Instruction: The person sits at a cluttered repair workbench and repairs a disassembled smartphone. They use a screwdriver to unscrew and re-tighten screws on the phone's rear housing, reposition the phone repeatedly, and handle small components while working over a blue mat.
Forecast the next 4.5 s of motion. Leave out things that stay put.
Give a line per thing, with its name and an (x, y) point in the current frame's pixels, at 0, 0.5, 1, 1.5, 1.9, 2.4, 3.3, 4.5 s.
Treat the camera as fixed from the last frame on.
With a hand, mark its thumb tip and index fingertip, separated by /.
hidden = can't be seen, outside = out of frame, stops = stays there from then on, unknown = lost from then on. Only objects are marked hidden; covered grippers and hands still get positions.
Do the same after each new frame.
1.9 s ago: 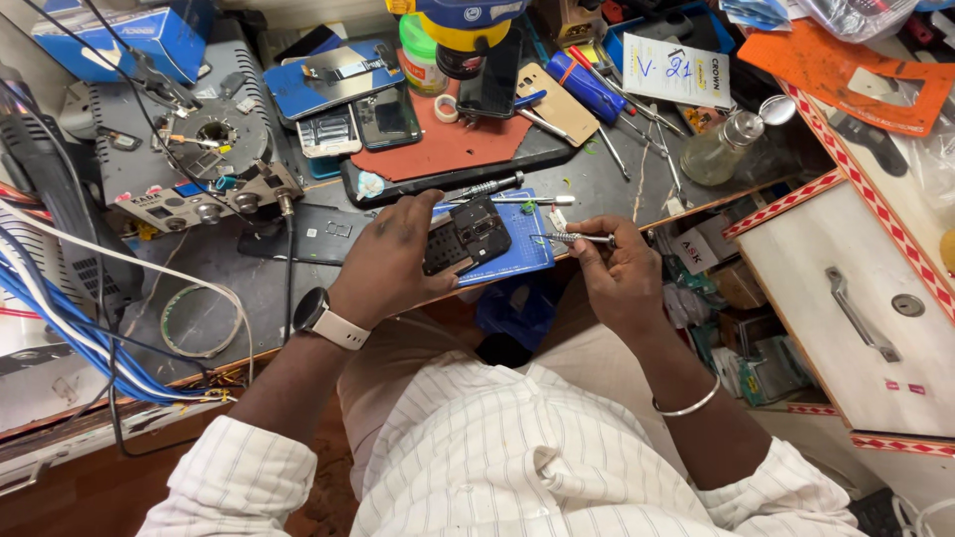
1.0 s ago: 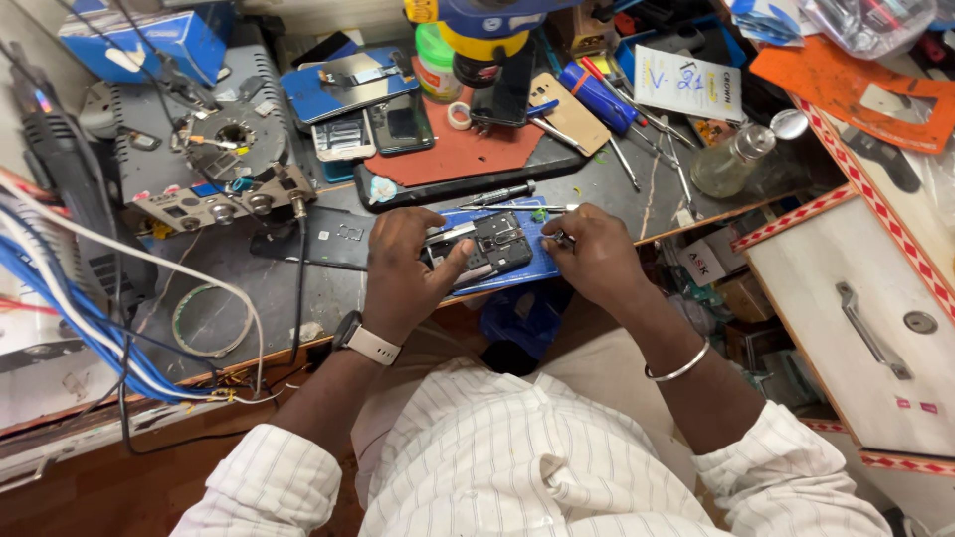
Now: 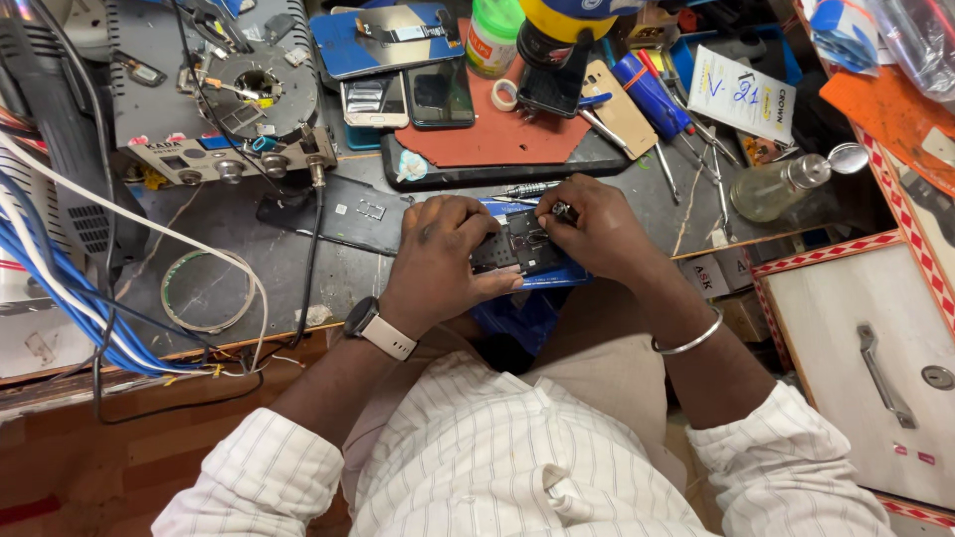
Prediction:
silver precision screwdriver: (560, 213) (561, 209) (563, 203) (559, 203) (543, 221) (536, 266) (544, 254) (573, 261)
left hand: (517, 290)/(494, 228) (514, 285)/(494, 226) (515, 283)/(494, 226) (514, 283)/(493, 229) (513, 284)/(491, 230) (514, 283)/(493, 226) (516, 284)/(492, 226) (516, 303)/(515, 262)
right hand: (541, 221)/(539, 210) (543, 220)/(541, 203) (542, 213)/(542, 202) (534, 214)/(538, 200) (540, 220)/(539, 206) (539, 273)/(535, 253) (525, 258)/(531, 244) (572, 264)/(584, 246)

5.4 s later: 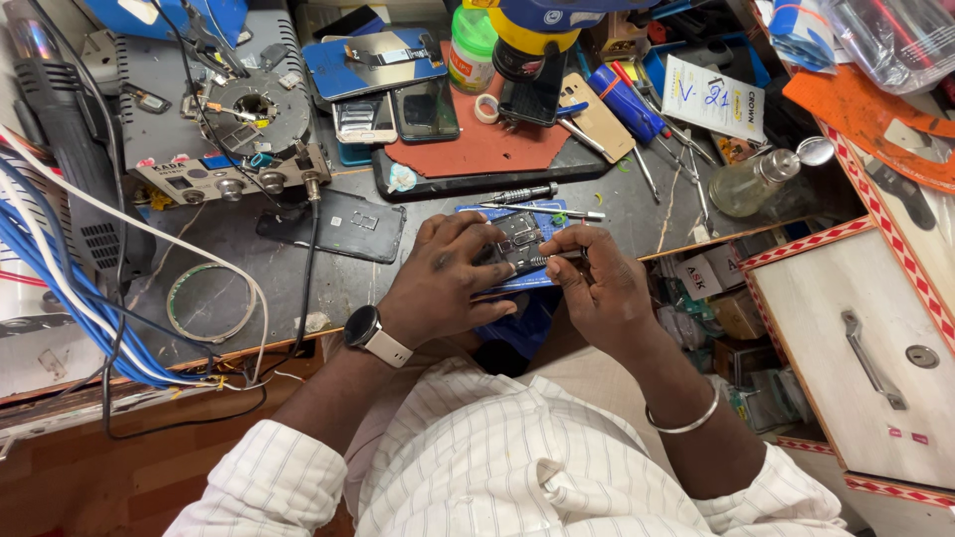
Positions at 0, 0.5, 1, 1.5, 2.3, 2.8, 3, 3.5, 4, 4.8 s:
silver precision screwdriver: (552, 257) (552, 258) (534, 254) (532, 243) (531, 252) (527, 249) (529, 250) (531, 247) (570, 248) (624, 249)
left hand: (508, 316)/(510, 272) (510, 311)/(499, 265) (503, 299)/(496, 260) (504, 297)/(496, 260) (503, 295)/(495, 258) (503, 296)/(494, 260) (503, 296)/(494, 259) (501, 295)/(495, 257) (502, 295)/(497, 256) (486, 310)/(470, 249)
right hand: (552, 261)/(559, 244) (552, 261)/(560, 246) (523, 261)/(523, 235) (525, 256)/(526, 214) (523, 260)/(521, 225) (523, 259)/(520, 216) (522, 260)/(526, 217) (523, 256)/(524, 223) (514, 255)/(519, 220) (612, 253)/(634, 222)

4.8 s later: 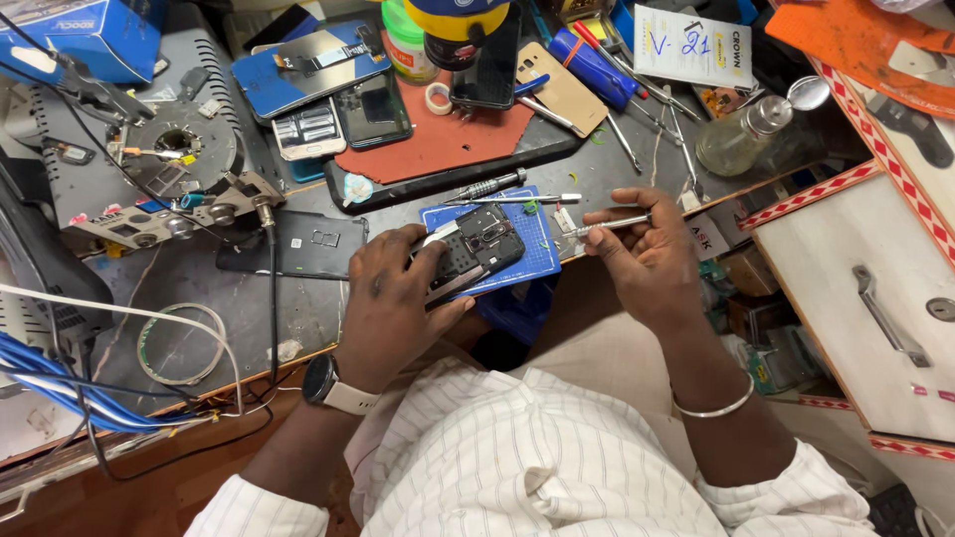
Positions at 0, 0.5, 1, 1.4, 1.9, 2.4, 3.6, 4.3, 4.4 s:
silver precision screwdriver: (607, 225) (553, 251) (558, 249) (558, 248) (556, 249) (556, 250) (555, 249) (545, 247) (543, 246)
left hand: (468, 308)/(442, 247) (483, 326)/(483, 264) stops
right hand: (594, 232)/(615, 195) (550, 260)/(557, 222) (548, 260)/(561, 221) (549, 258)/(562, 220) (548, 259)/(560, 222) (548, 259)/(560, 222) (547, 259)/(559, 222) (537, 258)/(540, 223) (536, 257)/(535, 224)

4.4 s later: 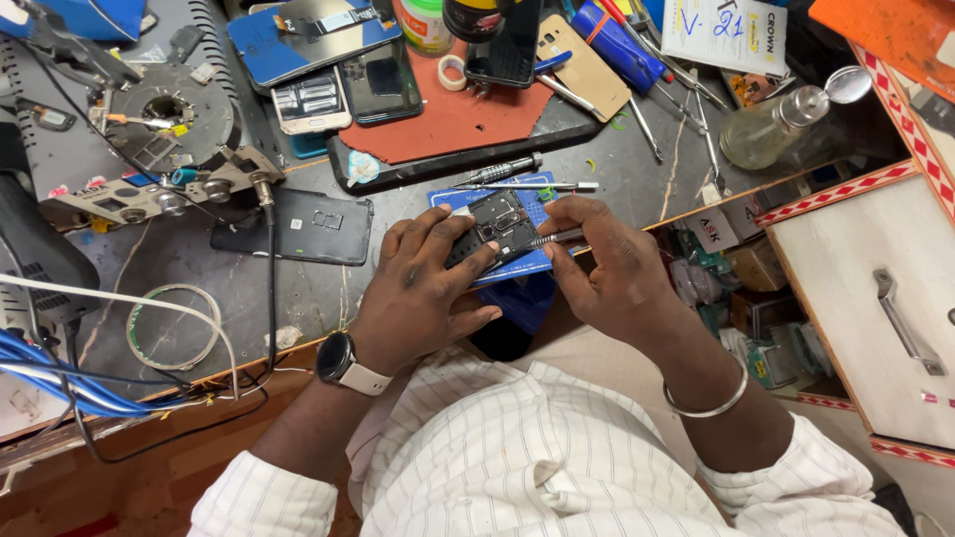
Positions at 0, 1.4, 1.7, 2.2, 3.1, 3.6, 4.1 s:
silver precision screwdriver: (558, 236) (555, 232) (538, 238) (535, 237) (530, 234) (602, 183) (603, 285)
left hand: (493, 321)/(493, 252) (497, 314)/(496, 246) (499, 314)/(495, 244) (498, 314)/(496, 243) (495, 312)/(491, 244) (493, 296)/(471, 225) (457, 293)/(445, 215)
right hand: (550, 247)/(552, 212) (547, 242)/(548, 206) (532, 251)/(530, 218) (526, 245)/(525, 201) (525, 242)/(522, 199) (591, 195)/(624, 138) (599, 280)/(611, 228)

